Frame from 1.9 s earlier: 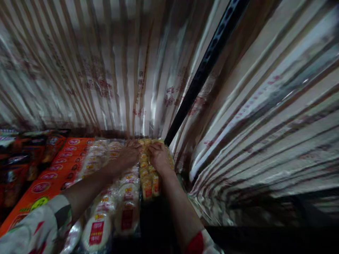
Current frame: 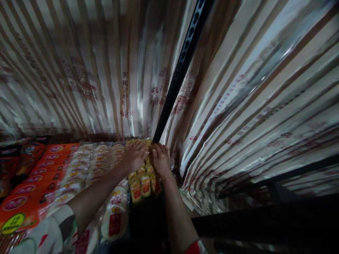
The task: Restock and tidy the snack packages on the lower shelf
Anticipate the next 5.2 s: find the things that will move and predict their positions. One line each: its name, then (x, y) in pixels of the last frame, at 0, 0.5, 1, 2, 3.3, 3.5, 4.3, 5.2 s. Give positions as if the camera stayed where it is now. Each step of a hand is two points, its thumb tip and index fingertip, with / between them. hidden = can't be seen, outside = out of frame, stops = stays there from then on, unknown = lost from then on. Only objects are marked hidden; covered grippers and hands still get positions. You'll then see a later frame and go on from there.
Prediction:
left hand: (146, 152)/(147, 146) (134, 167)/(136, 158) (141, 165)/(141, 157) (140, 168)/(140, 157) (146, 175)/(145, 162) (148, 175)/(147, 163) (150, 174)/(149, 161) (134, 189)/(137, 173)
right hand: (156, 150)/(154, 144) (139, 162)/(136, 156) (148, 159)/(146, 152) (152, 162)/(151, 153) (149, 166)/(148, 158) (151, 167)/(149, 159) (155, 167)/(154, 157) (141, 181)/(139, 169)

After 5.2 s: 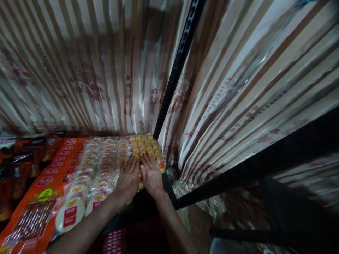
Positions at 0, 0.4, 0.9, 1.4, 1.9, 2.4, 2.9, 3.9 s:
left hand: (137, 173)/(140, 161) (139, 173)/(141, 161) (144, 172)/(147, 161) (147, 173)/(150, 163) (140, 192)/(146, 178) (138, 196)/(144, 182) (138, 193)/(143, 179) (145, 202)/(151, 187)
right hand: (142, 166)/(141, 157) (144, 166)/(142, 159) (148, 165)/(148, 157) (155, 164)/(155, 156) (152, 180)/(154, 167) (151, 181)/(158, 168) (156, 178)/(160, 166) (153, 180)/(159, 168)

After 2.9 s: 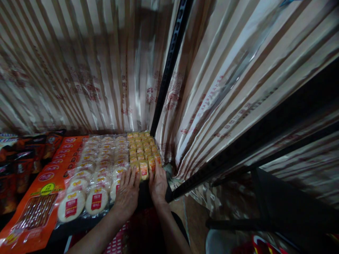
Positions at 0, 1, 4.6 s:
left hand: (135, 186)/(140, 173) (142, 194)/(148, 181) (122, 244)/(123, 242)

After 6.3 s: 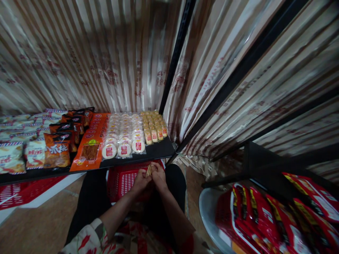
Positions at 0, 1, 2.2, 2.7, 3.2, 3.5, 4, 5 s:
small yellow snack pack with red label: (149, 170) (149, 167) (151, 162) (158, 154) (165, 143) (168, 139) (168, 134) (167, 133)
left hand: (155, 176)/(147, 173) (148, 166)/(150, 167) (156, 157)/(154, 163) (162, 150)/(157, 152) (163, 146)/(162, 143) (164, 142)/(165, 140) (164, 142)/(165, 134) (161, 143)/(163, 137)
right hand: (152, 166)/(150, 164) (155, 163)/(152, 159) (154, 167)/(152, 159) (159, 158)/(159, 150) (165, 148)/(168, 144) (167, 144)/(171, 140) (168, 138)/(171, 135) (166, 141)/(166, 135)

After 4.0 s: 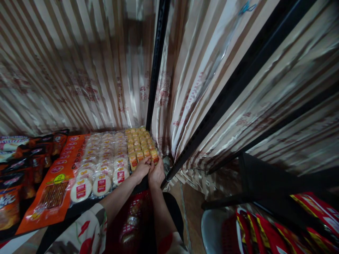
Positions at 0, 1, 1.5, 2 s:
left hand: (151, 167)/(152, 156) (148, 168)/(150, 158) (150, 168)/(151, 159) (151, 168)/(154, 166)
right hand: (155, 162)/(158, 157) (154, 164)/(153, 156) stops

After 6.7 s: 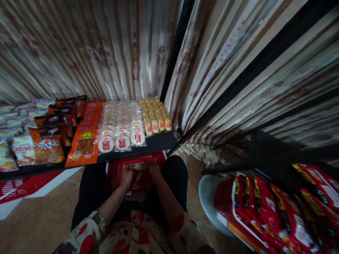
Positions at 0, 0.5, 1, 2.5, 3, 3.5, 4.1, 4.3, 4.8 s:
small yellow snack pack with red label: (140, 167) (142, 167) (147, 168) (152, 163) (155, 156) (155, 152) (162, 140) (164, 138) (167, 131)
left hand: (134, 169)/(136, 165) (135, 170)/(136, 166) (141, 171)/(141, 168) (146, 163)/(144, 165) (152, 153)/(148, 154) (153, 146)/(151, 145) (159, 137)/(158, 136) (162, 135)/(161, 133) (161, 134)/(164, 131)

